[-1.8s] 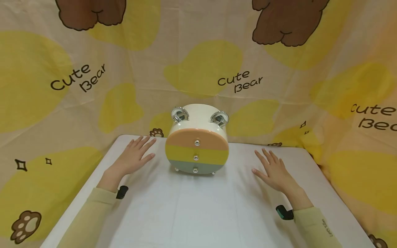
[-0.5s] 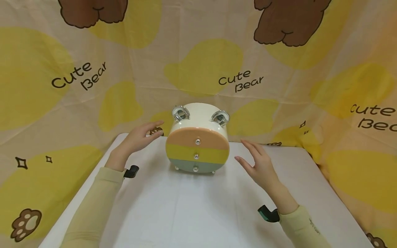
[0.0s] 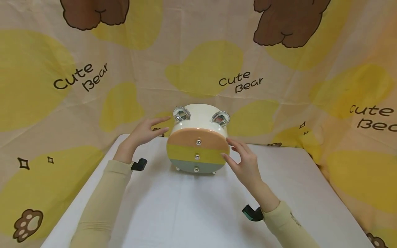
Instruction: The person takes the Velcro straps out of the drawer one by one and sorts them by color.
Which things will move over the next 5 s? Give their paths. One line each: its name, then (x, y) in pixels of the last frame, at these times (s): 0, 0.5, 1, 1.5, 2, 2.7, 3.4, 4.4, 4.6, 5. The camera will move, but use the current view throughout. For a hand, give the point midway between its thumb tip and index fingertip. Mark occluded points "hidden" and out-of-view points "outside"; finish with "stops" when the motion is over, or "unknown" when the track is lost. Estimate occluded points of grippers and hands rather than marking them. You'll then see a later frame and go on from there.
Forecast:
orange drawer with silver knob: (198, 138) (198, 138) (198, 138) (198, 138) (198, 138) (198, 138) (198, 139) (198, 146) (198, 147) (198, 150)
right hand: (222, 148) (208, 148) (201, 146) (197, 144) (196, 144) (195, 143) (195, 144) (196, 153) (196, 154) (195, 157)

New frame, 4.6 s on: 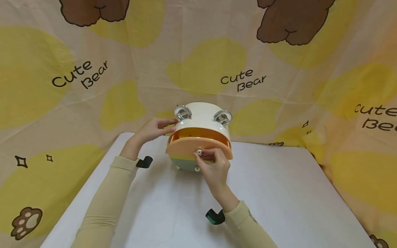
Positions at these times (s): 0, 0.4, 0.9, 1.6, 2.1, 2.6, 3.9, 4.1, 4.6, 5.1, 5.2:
orange drawer with silver knob: (199, 147) (200, 150) (199, 153) (200, 158) (199, 162) (198, 164) (198, 167) stops
right hand: (197, 155) (196, 158) (196, 161) (197, 167) (197, 171) (196, 173) (195, 176) (196, 177) (206, 180) (224, 178) (227, 178)

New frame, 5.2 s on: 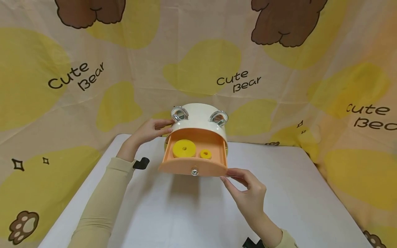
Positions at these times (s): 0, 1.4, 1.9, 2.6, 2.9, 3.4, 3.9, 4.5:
right hand: (223, 176) (227, 148) (217, 146) (206, 149) (205, 150) (204, 152) stops

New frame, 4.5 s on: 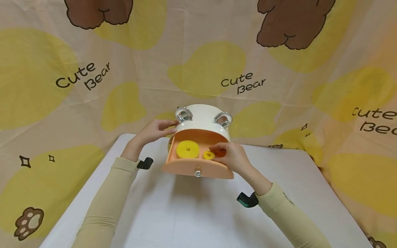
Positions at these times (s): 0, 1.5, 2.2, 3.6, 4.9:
small yellow Velcro roll: (209, 156) (216, 148) (228, 148) (250, 153) (251, 157)
right hand: (208, 155) (215, 149) (227, 150) (250, 154) (250, 157)

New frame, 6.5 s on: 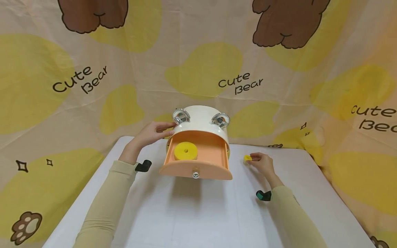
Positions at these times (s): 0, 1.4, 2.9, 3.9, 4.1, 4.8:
right hand: (247, 159) (244, 160) (248, 159) (244, 152) (241, 150) (228, 146)

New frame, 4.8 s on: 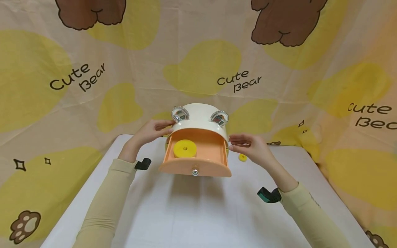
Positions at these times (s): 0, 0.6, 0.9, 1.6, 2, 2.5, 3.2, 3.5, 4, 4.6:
large yellow Velcro roll: (185, 149) (185, 149) (185, 149) (185, 149) (185, 149) (185, 149) (185, 149) (186, 149) (196, 145) (202, 145)
right hand: (227, 144) (217, 140) (211, 138) (196, 142) (190, 145) (185, 147) (184, 150) (185, 150) (194, 147) (201, 146)

